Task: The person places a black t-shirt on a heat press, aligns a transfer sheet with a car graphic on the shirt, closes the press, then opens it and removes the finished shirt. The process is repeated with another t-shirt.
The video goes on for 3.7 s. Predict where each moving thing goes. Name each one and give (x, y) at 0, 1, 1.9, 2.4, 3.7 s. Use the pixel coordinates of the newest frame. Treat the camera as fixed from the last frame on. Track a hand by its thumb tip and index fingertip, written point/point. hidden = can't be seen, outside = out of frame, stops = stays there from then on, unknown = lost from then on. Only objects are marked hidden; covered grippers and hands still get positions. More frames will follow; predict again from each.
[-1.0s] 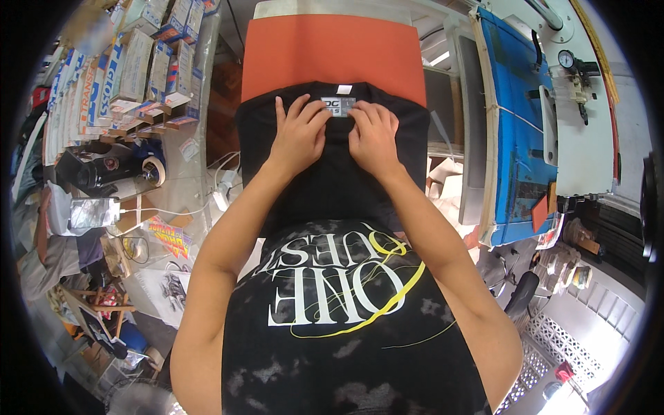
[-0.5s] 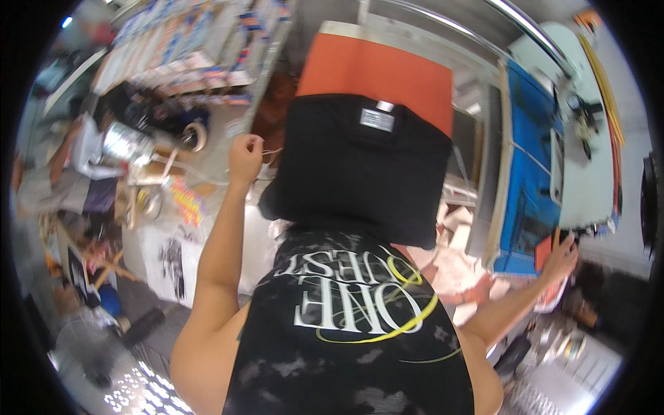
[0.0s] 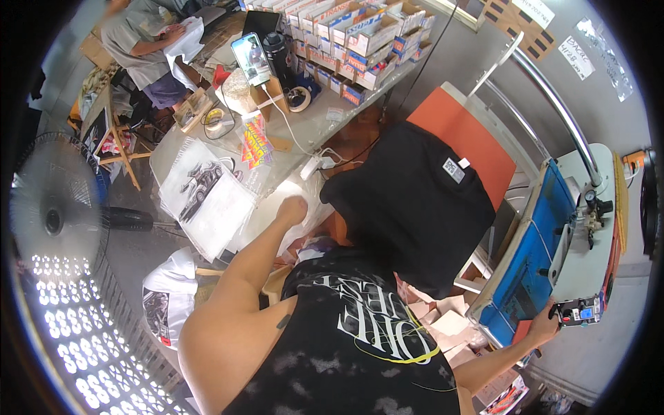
blue and white heat press swing head: (555, 249) (487, 170) (480, 163) (479, 160) (484, 183)
left hand: (306, 203)/(304, 205) (265, 114)/(265, 117) (251, 46)/(242, 34) (246, 52)/(245, 31) (296, 257)/(297, 253)
right hand: (554, 297)/(554, 309) (481, 201)/(546, 202) (481, 199)/(544, 207) (482, 199)/(545, 206) (476, 215)/(488, 209)

